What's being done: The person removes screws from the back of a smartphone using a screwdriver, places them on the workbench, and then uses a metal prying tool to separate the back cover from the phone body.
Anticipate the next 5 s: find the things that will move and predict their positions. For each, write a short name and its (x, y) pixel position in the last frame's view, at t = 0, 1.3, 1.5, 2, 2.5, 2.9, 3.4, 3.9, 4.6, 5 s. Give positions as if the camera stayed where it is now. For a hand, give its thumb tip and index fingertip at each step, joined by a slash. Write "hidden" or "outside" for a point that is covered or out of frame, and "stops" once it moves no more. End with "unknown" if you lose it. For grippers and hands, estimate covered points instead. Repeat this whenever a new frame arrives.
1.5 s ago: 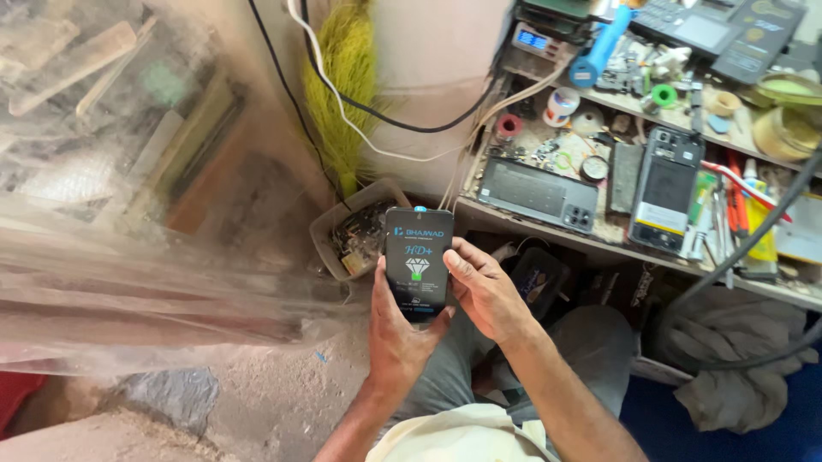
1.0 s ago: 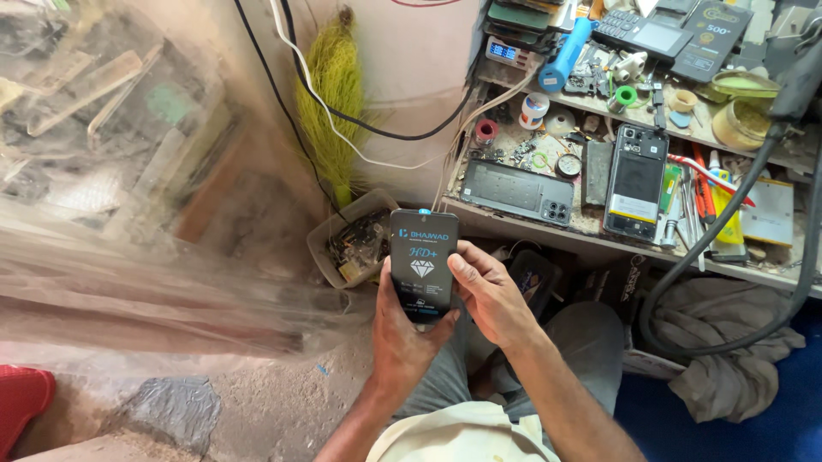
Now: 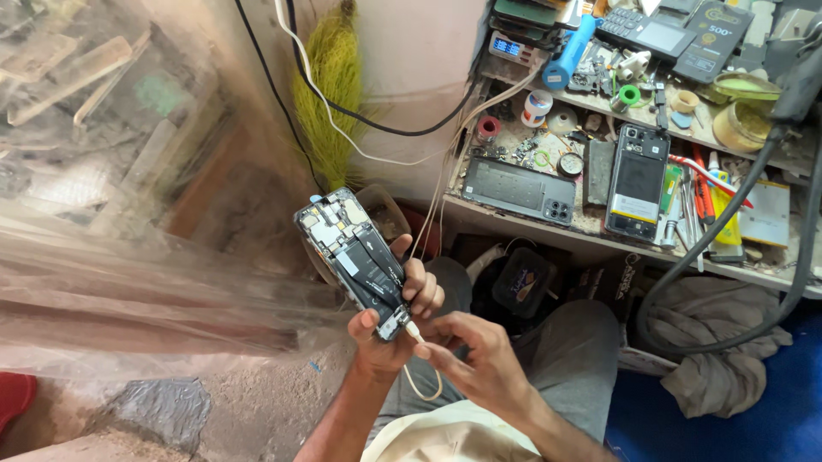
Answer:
opened smartphone with printed screen film: (355, 261) (364, 231) (362, 235) (369, 235) (375, 234) (382, 233) stops
white charging cable: (424, 382) (446, 325) (464, 315) (518, 286) (499, 264) (487, 251) stops
black backless smartphone with yellow-white battery label: (637, 181) (637, 181) (637, 181) (637, 181) (637, 181) (637, 181) (666, 184) (664, 192) (522, 332) (521, 328)
left hand: (367, 318)/(410, 240) (354, 253)/(357, 243) (354, 240)/(357, 230) (360, 242)/(352, 226) (363, 254)/(351, 232) (420, 305)/(413, 284) (462, 330)/(468, 309) (478, 334)/(484, 314) (523, 301)/(543, 277) (518, 299)/(545, 279)
right hand: (420, 351)/(427, 333) (627, 332)/(611, 333) (680, 357)/(654, 355) (610, 331)/(601, 327) (562, 264)/(572, 251) (634, 284)/(642, 272) (636, 210)/(726, 170) (678, 197)/(726, 177) (704, 249)/(724, 241) (712, 237)/(727, 224)

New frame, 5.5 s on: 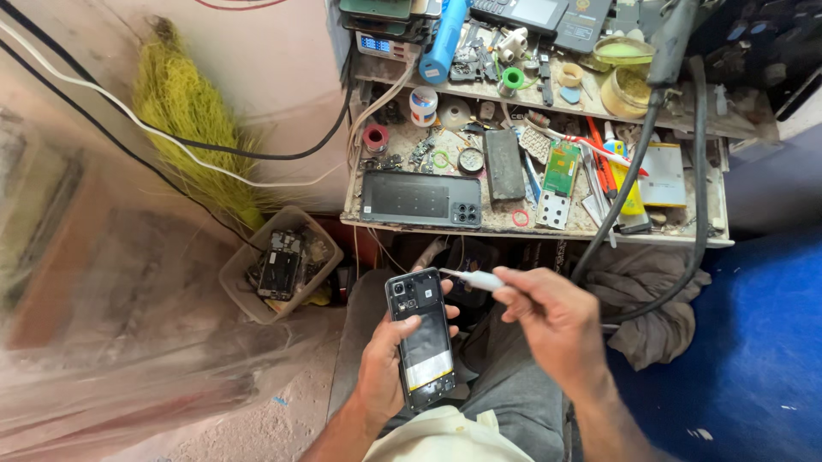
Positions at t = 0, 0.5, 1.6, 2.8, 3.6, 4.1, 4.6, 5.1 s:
black backless smartphone with yellow-white battery label: (421, 338) (419, 341) (413, 338) (410, 341) (394, 354) (393, 354) (396, 349) (399, 347)
small silver screwdriver: (475, 277) (446, 293) (446, 299) (461, 289) hidden hidden (453, 299) (434, 298)
left hand: (412, 319)/(428, 278) (415, 330)/(416, 280) (415, 339)/(420, 278) (414, 333)/(420, 273) (390, 341)/(397, 283) (386, 341)/(396, 283) (381, 336)/(399, 277) (395, 344)/(401, 282)
right hand: (503, 291)/(502, 268) (468, 306)/(464, 281) (453, 324)/(450, 291) (451, 301)/(452, 284) (447, 193)/(454, 190) (449, 185)/(448, 171) (442, 308)/(440, 286) (433, 310)/(432, 293)

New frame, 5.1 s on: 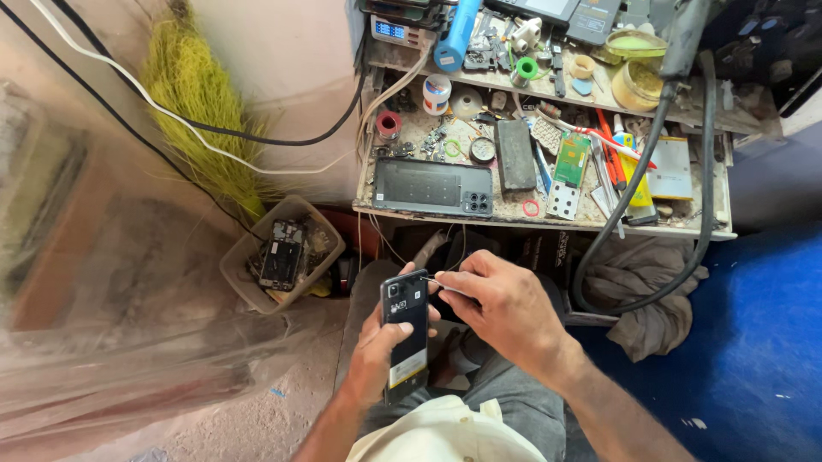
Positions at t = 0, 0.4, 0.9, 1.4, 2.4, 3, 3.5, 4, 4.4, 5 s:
black backless smartphone with yellow-white battery label: (406, 334) (401, 333) (398, 331) (398, 327) (397, 311) (396, 317) (396, 321) (402, 319) stops
small silver screwdriver: (446, 284) (447, 285) (447, 285) (465, 265) hidden (456, 265) (455, 268) (434, 264) (448, 261) (453, 260)
left hand: (405, 330)/(411, 269) (403, 327)/(406, 269) (400, 327)/(403, 265) (396, 322)/(402, 259) (386, 294)/(405, 246) (380, 298)/(421, 270) (382, 305)/(419, 272) (399, 311)/(413, 263) (400, 307)/(413, 256) (402, 305)/(417, 257)
right hand: (445, 295)/(444, 279) (438, 294)/(437, 268) (436, 296)/(436, 258) (458, 277)/(461, 256) (478, 169)/(474, 152) (445, 273)/(444, 252) (444, 277)/(443, 256) (443, 271)/(444, 261) (445, 274)/(443, 243) (451, 273)/(445, 236)

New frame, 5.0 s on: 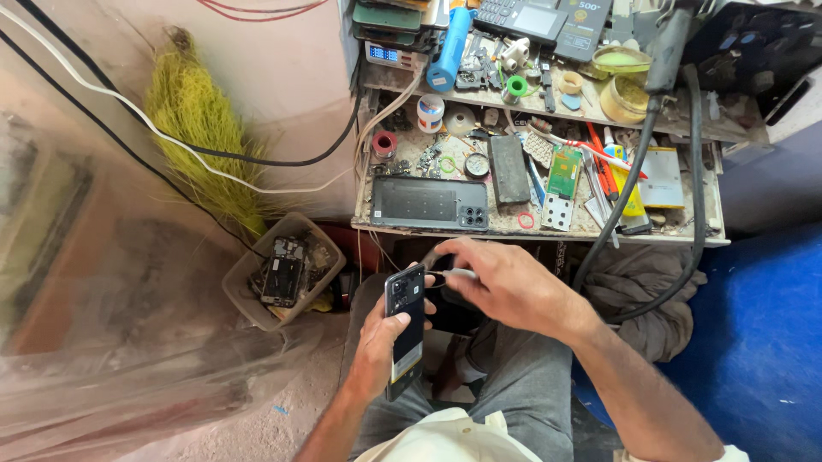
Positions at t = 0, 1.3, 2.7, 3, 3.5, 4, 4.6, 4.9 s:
small silver screwdriver: (452, 273) hidden (415, 302) (414, 302) (422, 304) (415, 302) (445, 270) (467, 202)
left hand: (403, 319)/(417, 271) (373, 315)/(410, 287) (373, 309)/(404, 275) (379, 309)/(397, 270) (383, 310)/(393, 270) (385, 311)/(395, 270) (378, 309)/(394, 270) (371, 313)/(395, 270)
right hand: (450, 286)/(443, 250) (456, 198)/(460, 195) (405, 313)/(401, 297) (407, 312)/(406, 293) (415, 318)/(409, 279) (417, 310)/(412, 281) (443, 280)/(442, 263) (465, 202)/(461, 196)

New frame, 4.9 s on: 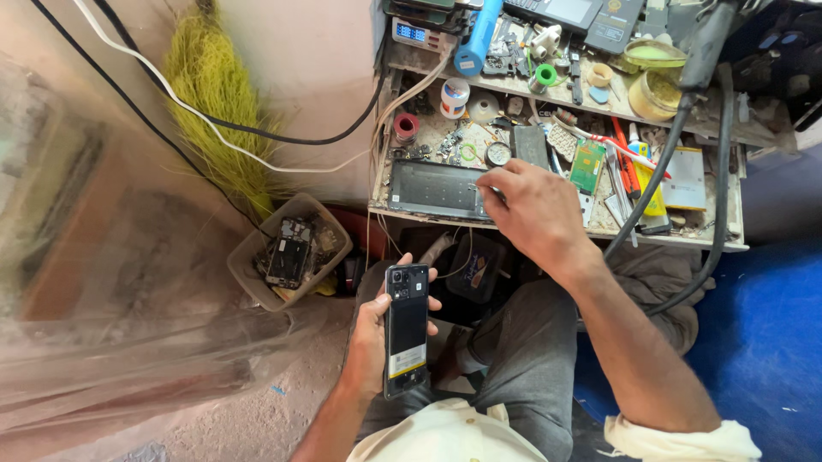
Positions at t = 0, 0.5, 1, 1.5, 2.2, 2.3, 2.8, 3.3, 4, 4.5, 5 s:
black backless smartphone with yellow-white battery label: (407, 330) (406, 327) (417, 347) (429, 376) (433, 343) (433, 344) (423, 306) (425, 298) (422, 297) (403, 307) (409, 300)
small silver screwdriver: (488, 191) (490, 242) (492, 302) (477, 343) (479, 321) (474, 310) (459, 263) (470, 252) (501, 206) (479, 244) (455, 285)
left hand: (385, 298)/(409, 256) (377, 290)/(422, 267) (388, 306)/(443, 294) (400, 334)/(453, 336) (416, 314)/(449, 305) (417, 311)/(451, 301) (403, 268)/(446, 274) (405, 264)/(448, 258) (391, 255)/(444, 246) (365, 271)/(418, 256) (374, 268)/(427, 252)
right hand: (486, 191)/(482, 185) (474, 177)/(474, 167) (483, 313)/(479, 291) (465, 354)/(465, 329) (472, 333)/(473, 307) (468, 323)/(467, 297) (459, 278)/(456, 246) (462, 262)/(459, 234) (496, 215)/(492, 203) (467, 188)/(475, 190) (451, 299)/(446, 272)

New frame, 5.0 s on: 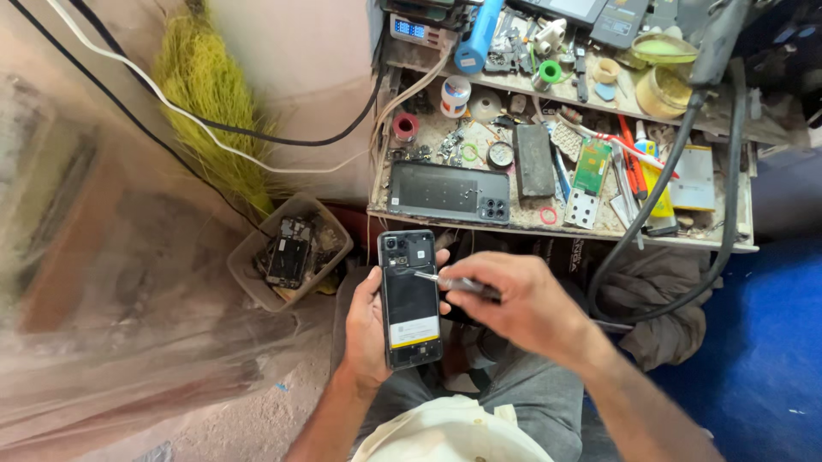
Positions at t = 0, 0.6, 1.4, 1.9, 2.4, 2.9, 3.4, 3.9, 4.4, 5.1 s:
small silver screwdriver: (457, 284) (438, 291) (443, 289) (447, 288) (454, 285) (497, 198) (480, 232) (462, 270) (450, 292) (445, 294)
left hand: (376, 268)/(429, 250) (380, 285)/(421, 278) (391, 285)/(428, 293) (391, 284)/(427, 290) (393, 284)/(431, 287) (378, 277)/(430, 266) (370, 277)/(423, 265) (373, 275)/(430, 267) (382, 287)/(431, 292) (397, 294)/(424, 269)
right hand: (453, 298)/(448, 271) (429, 303)/(426, 277) (433, 300)/(432, 273) (438, 298)/(435, 266) (445, 301)/(443, 278) (497, 204)/(490, 195) (475, 191)/(485, 188) (459, 280)/(452, 258) (437, 299)/(435, 284) (439, 301)/(437, 281)

